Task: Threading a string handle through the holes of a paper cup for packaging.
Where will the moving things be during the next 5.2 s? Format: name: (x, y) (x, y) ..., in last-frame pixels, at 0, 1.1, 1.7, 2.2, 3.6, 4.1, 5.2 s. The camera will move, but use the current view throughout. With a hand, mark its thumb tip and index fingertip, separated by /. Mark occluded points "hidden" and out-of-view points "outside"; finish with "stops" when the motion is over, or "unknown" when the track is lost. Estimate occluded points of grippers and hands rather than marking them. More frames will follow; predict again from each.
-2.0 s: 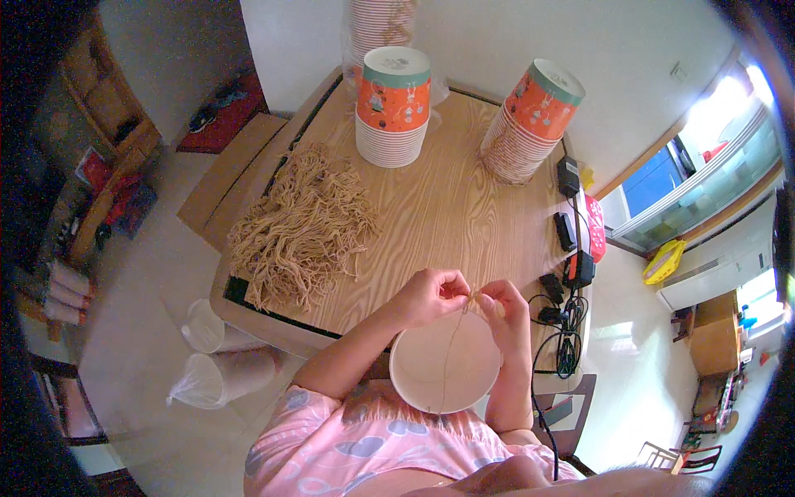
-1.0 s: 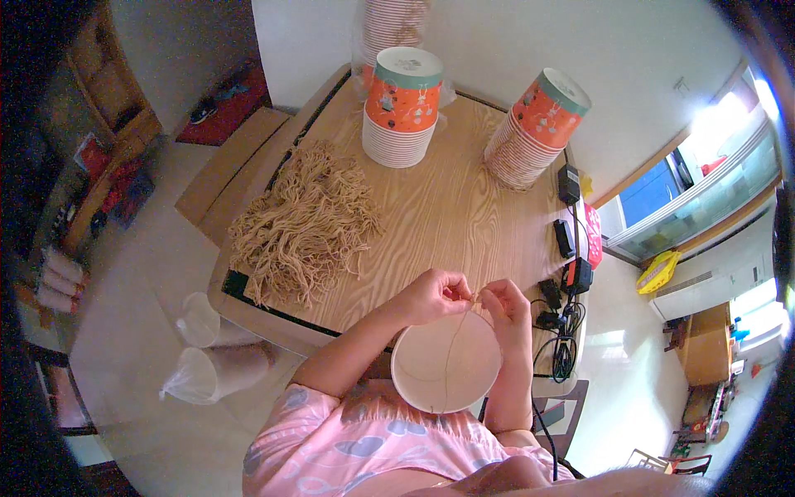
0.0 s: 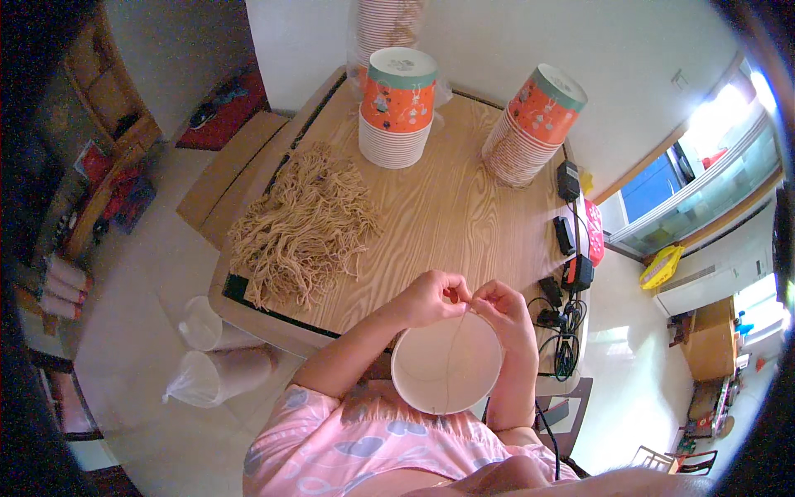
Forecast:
right hand: (473, 302)/(477, 302) (475, 302)/(480, 299) (477, 297)/(481, 294) (476, 307)/(477, 301) (479, 304)/(487, 296) (476, 302)/(490, 293) (477, 295)/(489, 288)

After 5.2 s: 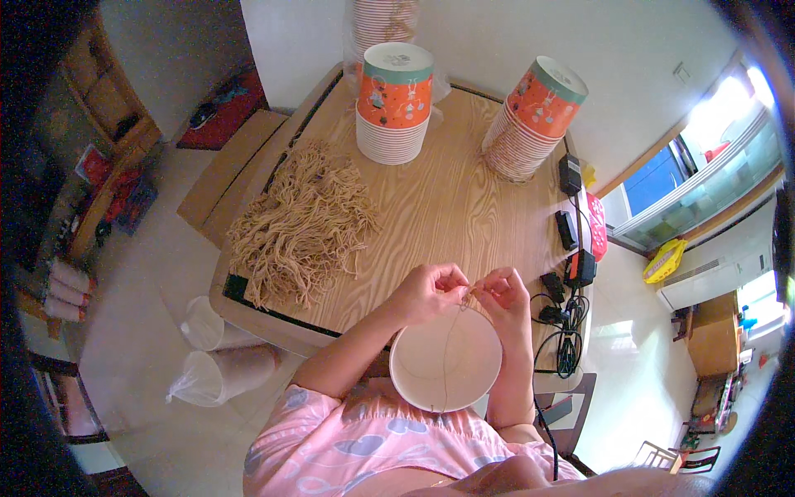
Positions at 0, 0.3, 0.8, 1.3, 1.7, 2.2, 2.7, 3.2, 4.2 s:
right hand: (476, 292)/(488, 285) (476, 287)/(486, 280) (461, 300)/(463, 297) (468, 295)/(470, 292) (457, 305)/(460, 302) (459, 306)/(463, 300) (459, 305)/(461, 299) (466, 301)/(466, 297) (467, 299)/(466, 297)

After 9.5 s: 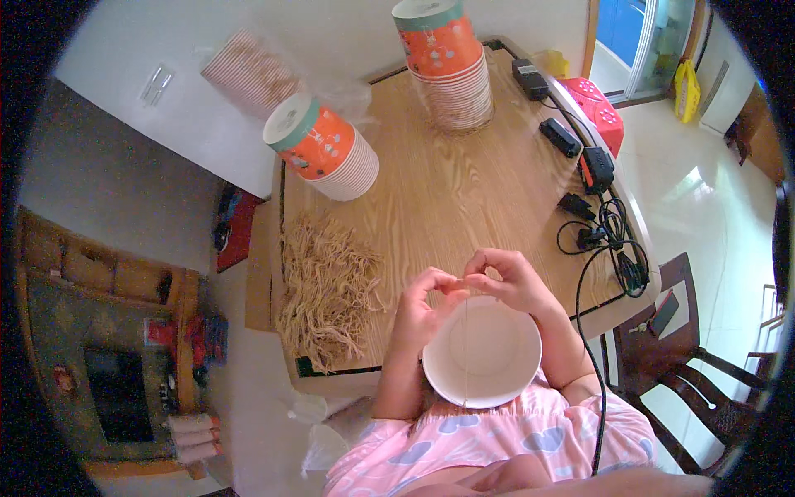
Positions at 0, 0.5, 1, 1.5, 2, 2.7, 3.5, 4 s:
orange printed paper cup: (482, 350) (481, 354) (479, 351) (479, 350) (469, 346) (473, 346) (476, 345) (464, 341)
tan twine string: (466, 339) (464, 343) (452, 341) (450, 340) (472, 332) (474, 329) (470, 328) (471, 323)
left hand: (459, 288)/(453, 287) (463, 298)/(460, 296) (457, 290)/(453, 290) (454, 291)/(449, 293) (444, 292)/(439, 278) (466, 279)/(463, 277) (451, 261)/(450, 264) (457, 281)/(457, 259)
right hand: (467, 283)/(469, 283) (472, 294)/(472, 290) (469, 288)/(464, 282) (470, 293)/(469, 286) (484, 280)/(486, 279) (473, 271)/(475, 271) (464, 269)/(465, 278) (472, 278)/(473, 280)

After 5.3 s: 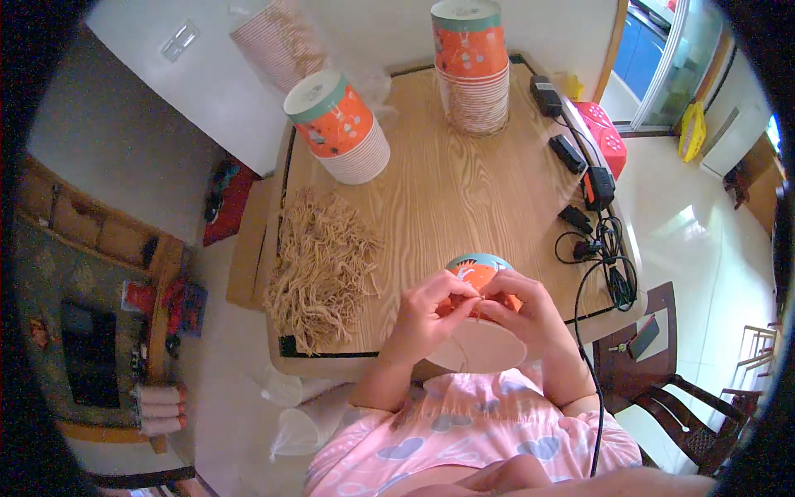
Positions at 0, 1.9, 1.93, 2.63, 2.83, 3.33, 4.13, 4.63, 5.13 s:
orange printed paper cup: (477, 317) (476, 317) (476, 317) (477, 316) (477, 317) (462, 310) (458, 296) (484, 197) (427, 174)
tan twine string: (462, 342) (453, 343) (453, 343) (455, 343) (454, 343) (442, 281) (422, 254) (439, 256) (424, 236)
left hand: (473, 301)/(470, 295) (472, 288)/(463, 282) (472, 288)/(463, 282) (471, 285)/(461, 281) (471, 283)/(461, 279) (444, 263)/(439, 262) (412, 236)/(410, 235) (419, 253)/(412, 239) (406, 221)/(439, 233)
right hand: (481, 308)/(485, 301) (485, 319)/(486, 310) (485, 318)/(486, 309) (481, 319)/(488, 310) (483, 319)/(488, 310) (473, 333)/(475, 324) (504, 245)/(500, 227) (542, 217)/(554, 214) (538, 158)/(544, 144)

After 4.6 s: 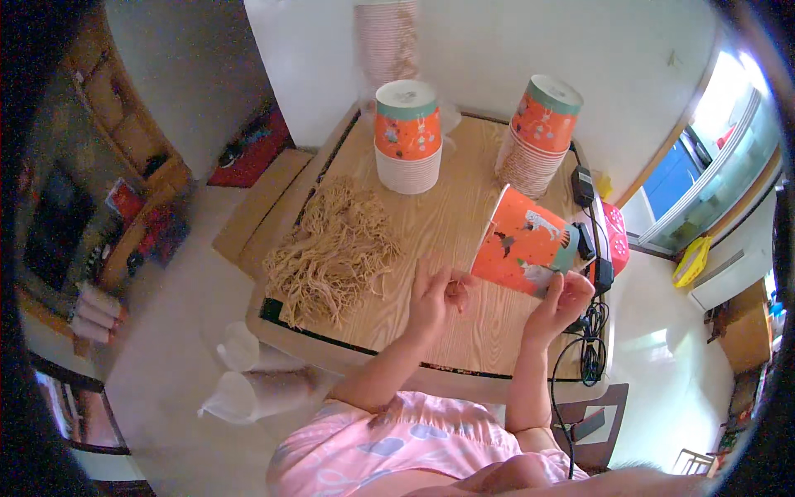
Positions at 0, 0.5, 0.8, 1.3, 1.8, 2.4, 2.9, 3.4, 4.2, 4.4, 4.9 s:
orange printed paper cup: (522, 244) (485, 207) (499, 170) (470, 142) (488, 157) (559, 73) (508, 144) (541, 213) (498, 213) (503, 201) (498, 208)
tan twine string: (465, 278) (461, 256) (479, 249) (473, 190) hidden hidden (468, 184) (485, 186) (525, 193) (538, 194) (489, 182)
left hand: (450, 269)/(445, 255) (452, 237)/(473, 259) (463, 213)/(496, 242) (482, 205)/(495, 210) (466, 193)/(478, 209) (500, 226)/(501, 225) (458, 186)/(449, 180) (450, 199)/(448, 209) (501, 228)/(473, 177) (487, 220)/(466, 180) (471, 208)/(472, 197)
right hand: (560, 276)/(570, 277) (584, 226)/(591, 218) (734, 219)/(740, 215) (476, 211)/(479, 201) (530, 188)/(541, 167) (606, 111)/(614, 101) (562, 169)/(571, 150) (572, 141)/(568, 126) (530, 162)/(533, 156) (550, 144)/(554, 145) (535, 193)/(545, 183)

